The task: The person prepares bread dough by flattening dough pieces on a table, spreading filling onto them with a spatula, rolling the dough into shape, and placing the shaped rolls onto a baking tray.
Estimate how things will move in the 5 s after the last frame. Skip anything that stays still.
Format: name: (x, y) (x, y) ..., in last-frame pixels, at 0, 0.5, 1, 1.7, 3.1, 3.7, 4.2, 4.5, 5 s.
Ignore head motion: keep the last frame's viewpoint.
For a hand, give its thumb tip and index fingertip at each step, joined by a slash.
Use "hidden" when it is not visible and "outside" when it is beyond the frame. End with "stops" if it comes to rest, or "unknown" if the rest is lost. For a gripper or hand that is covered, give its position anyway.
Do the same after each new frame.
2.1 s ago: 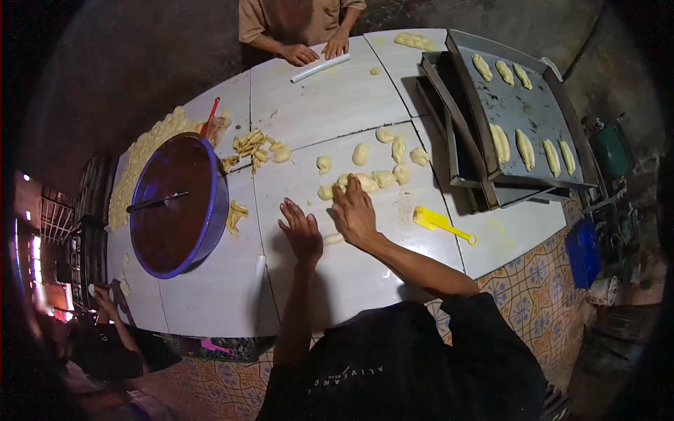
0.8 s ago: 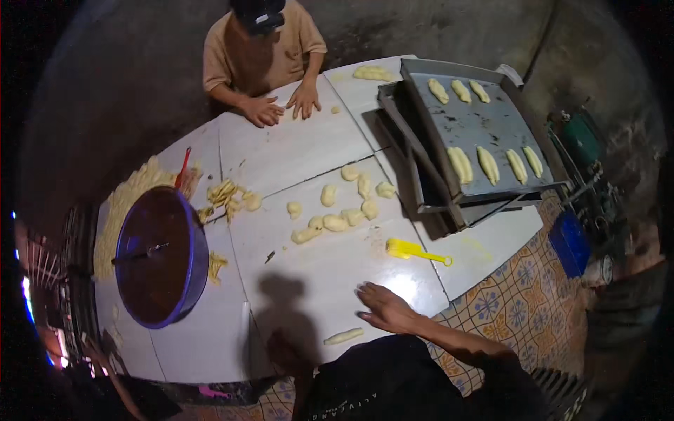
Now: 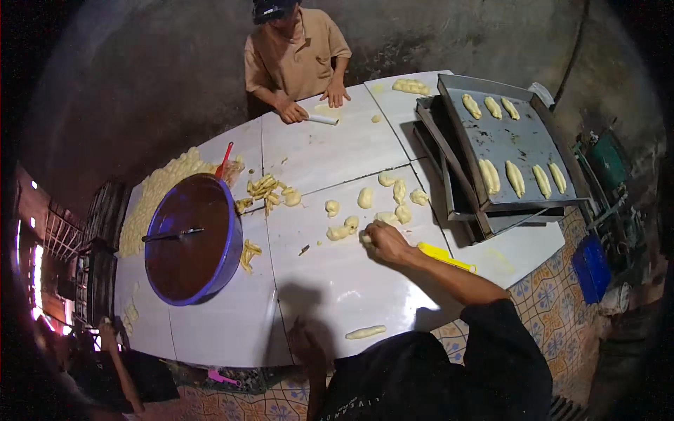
yellow plastic spatula: (442, 257) (442, 257) (442, 257) (442, 257) (424, 254) (209, 277) (219, 266) (264, 263) (365, 293)
white pipe rolling pin: (268, 332) (268, 332) (268, 332) (342, 292) (286, 302) (268, 349) (260, 350) (270, 339) (272, 339)
pale dough piece: (368, 238) (353, 293) stops
left hand: (308, 329)/(301, 320) (340, 295)/(334, 288) (370, 313)/(350, 285) (330, 312)/(330, 297) (299, 313)/(288, 292) (299, 345)/(278, 330) (289, 344)/(279, 335) (294, 344)/(281, 331) (288, 346)/(269, 330)
right hand: (367, 244)/(367, 235) (357, 289)/(357, 283) (365, 306)/(357, 287) (366, 294)/(360, 282) (424, 257)/(429, 250) (216, 268)/(216, 263) (221, 260)/(220, 261) (268, 263)/(266, 266) (377, 304)/(363, 292)

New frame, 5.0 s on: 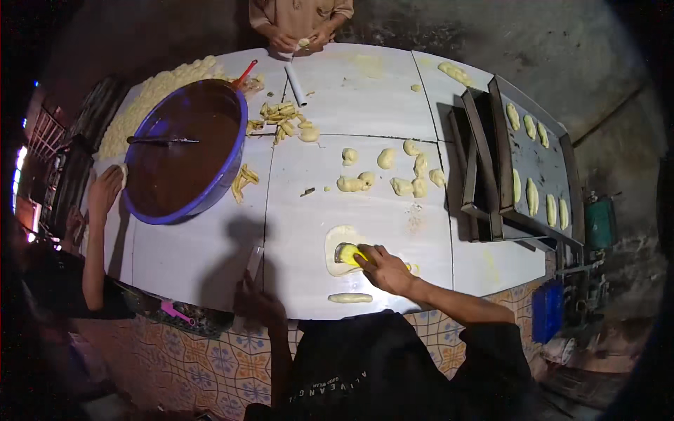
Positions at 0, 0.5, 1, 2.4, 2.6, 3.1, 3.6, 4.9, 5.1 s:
yellow plastic spatula: (357, 257) (412, 224) (427, 225) stops
white pipe rolling pin: (249, 282) (247, 287) (252, 284) (252, 265) stops
pale dough piece: (342, 249) (342, 249) (342, 249) (344, 252) (342, 249) (344, 245) (339, 240) (350, 288) (347, 283)
banana slice: hidden hidden (256, 173) (333, 237) (338, 248) (340, 253) hidden hidden hidden
left hand: (260, 293)/(245, 271) (262, 290)/(245, 271) (268, 292)/(252, 274) (321, 242)/(322, 233) (326, 252)/(327, 247) (331, 266)/(332, 262) (326, 255)/(328, 243) (332, 301)/(333, 276) (328, 296)/(328, 278)
right hand: (367, 271)/(358, 254) (409, 233)/(406, 217) (257, 178)/(257, 171) (345, 241)/(341, 235) (348, 248)/(342, 242) (354, 262)/(349, 255) (349, 253)/(346, 244) (367, 298)/(359, 277) (357, 295)/(348, 275)

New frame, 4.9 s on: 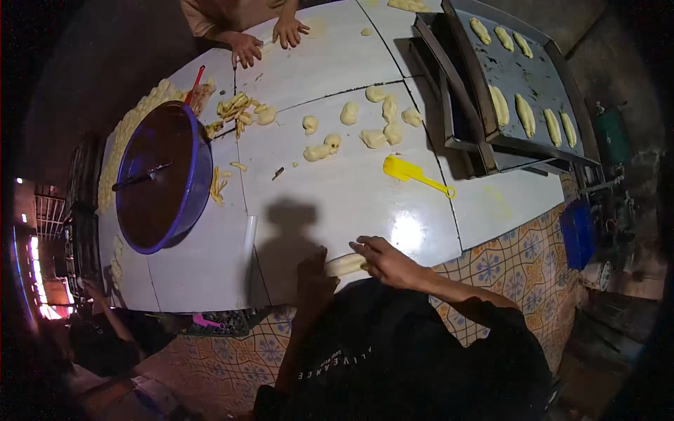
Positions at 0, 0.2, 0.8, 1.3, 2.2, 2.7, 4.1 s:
slim rolled dough log: (347, 269) (343, 263) (335, 247) (492, 41) (480, 58) stops
pale dough piece: (344, 261) (341, 256) (335, 241) (496, 40) (487, 57) stops
pale dough piece: (374, 138) (374, 138) (374, 138) (374, 138) (374, 138) (374, 138) (325, 235)
left hand: (333, 277)/(326, 252) (328, 272)/(324, 255) (293, 255)/(279, 242) (299, 259)/(283, 245) (287, 264)/(273, 252) (287, 271)/(273, 263) (315, 239)/(306, 228)
right hand: (366, 266)/(352, 247) (355, 266)/(340, 247) (328, 230)/(316, 234) (478, 48)/(484, 43) (447, 219)/(451, 209) (333, 261)/(320, 232) (334, 234)/(330, 221)

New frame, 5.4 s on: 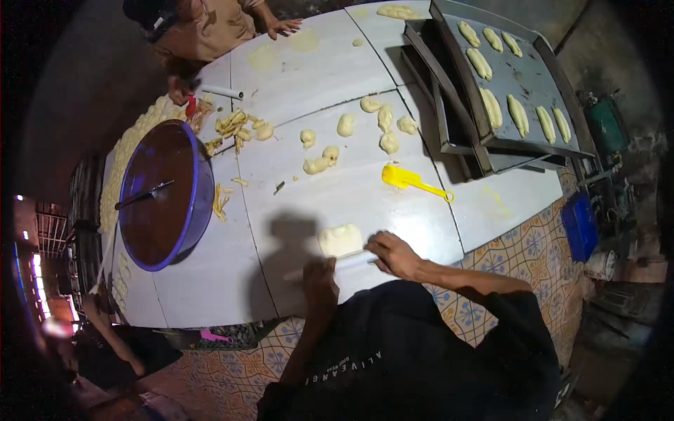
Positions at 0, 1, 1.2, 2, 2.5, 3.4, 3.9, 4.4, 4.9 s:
yellow plastic spatula: (413, 181) (396, 184) (383, 182) (207, 213) (245, 208) (405, 203) (411, 196) (416, 188) (416, 188)
white pipe rolling pin: (339, 265) (271, 237) (261, 288) (255, 304) (258, 294) (257, 299) (262, 300) (259, 299) (257, 288)
banana slice: (239, 181) (239, 181) (239, 181) (239, 181) (239, 181) (239, 181) (234, 186) (274, 206) (333, 220)
left hand: (328, 273)/(331, 258) (281, 244)/(273, 218) (277, 285)/(260, 267) (274, 293)/(261, 285) (273, 294)/(256, 281) (270, 295)/(248, 284) (276, 292)/(255, 284) (271, 293)/(249, 279) (293, 248)/(280, 239)
right hand: (370, 263)/(366, 247) (407, 188)/(411, 174) (386, 187)/(390, 181) (207, 203)/(206, 198) (248, 197)/(242, 205) (414, 214)/(403, 200) (255, 187)/(250, 181) (287, 203)/(274, 196) (343, 222)/(334, 219)

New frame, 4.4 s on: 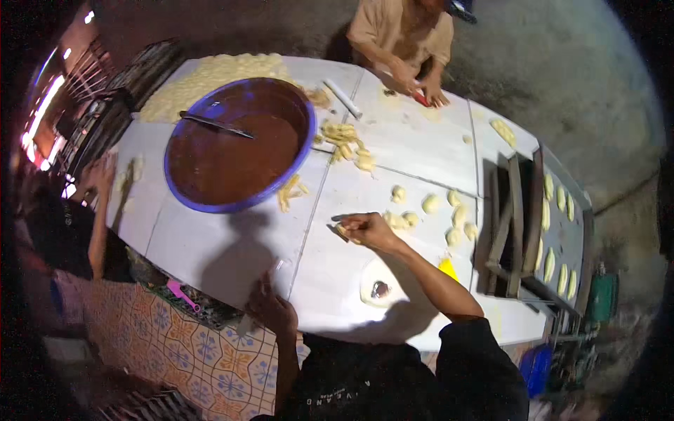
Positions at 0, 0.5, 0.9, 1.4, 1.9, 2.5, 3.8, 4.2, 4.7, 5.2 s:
white pipe rolling pin: (263, 296) (271, 286) (271, 286) (271, 286) (271, 286) (271, 286) (271, 286) (271, 286) (279, 286) (370, 299)
pale dough piece: (378, 286) (378, 286) (377, 285) (378, 279) (380, 277) (380, 261) (369, 322) stops
pale dough piece: (453, 237) (453, 237) (453, 237) (453, 237) (453, 237) (453, 237) (376, 280) stops
banana slice: (347, 232) (394, 278) (390, 301) hidden hidden hidden hidden hidden hidden hidden
left hand: (276, 297)/(266, 273) (333, 274)/(329, 260) (365, 291)/(363, 285) (359, 287)/(364, 283) (363, 288)/(362, 273) (365, 263)/(366, 235) (360, 274)/(356, 258) (387, 312)/(381, 275) (285, 293)/(276, 280) (348, 301)/(355, 289)
right hand: (349, 234)/(340, 221) (383, 276)/(377, 269) (381, 293)/(375, 287) (388, 289)/(384, 281) (385, 288)/(392, 272) (384, 265)/(387, 251) (387, 280)/(387, 270) (381, 299)/(384, 278) (390, 298)/(392, 278) (390, 306)/(392, 293)

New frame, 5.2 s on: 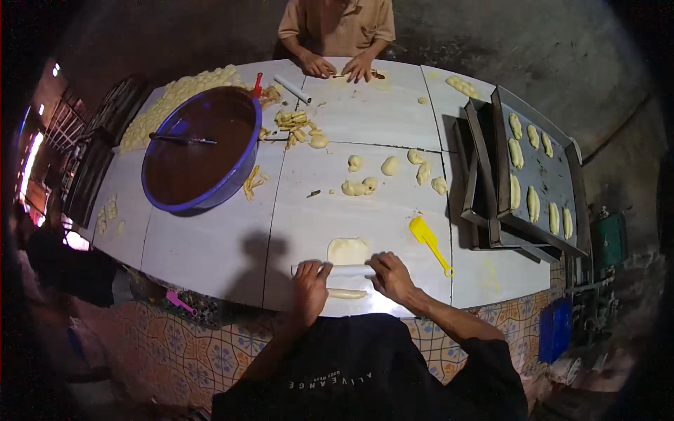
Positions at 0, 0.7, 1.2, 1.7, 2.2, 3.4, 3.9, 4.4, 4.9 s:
yellow plastic spatula: (428, 240) (428, 240) (430, 236) (368, 198) (214, 168) (360, 258) (377, 219) hidden hidden
white pipe rolling pin: (342, 270) (343, 220) (308, 222) (246, 277) stops
banana slice: hidden hidden hidden hidden hidden hidden hidden (258, 193) (282, 200)
left hand: (324, 277)/(328, 264) (329, 188)/(314, 167) (320, 232)/(324, 203) (261, 280)/(252, 259) (262, 281)/(253, 267) (247, 281)/(236, 263) (253, 281)/(240, 260) (258, 285)/(245, 264) (258, 287)/(243, 265)
right hand: (369, 277)/(367, 263) (370, 200)/(370, 183) (441, 250)/(447, 244) (396, 214)/(393, 205) (239, 163)/(237, 161) (372, 279)/(370, 259) (379, 223)/(375, 210) (260, 196)/(258, 184) (286, 198)/(283, 193)

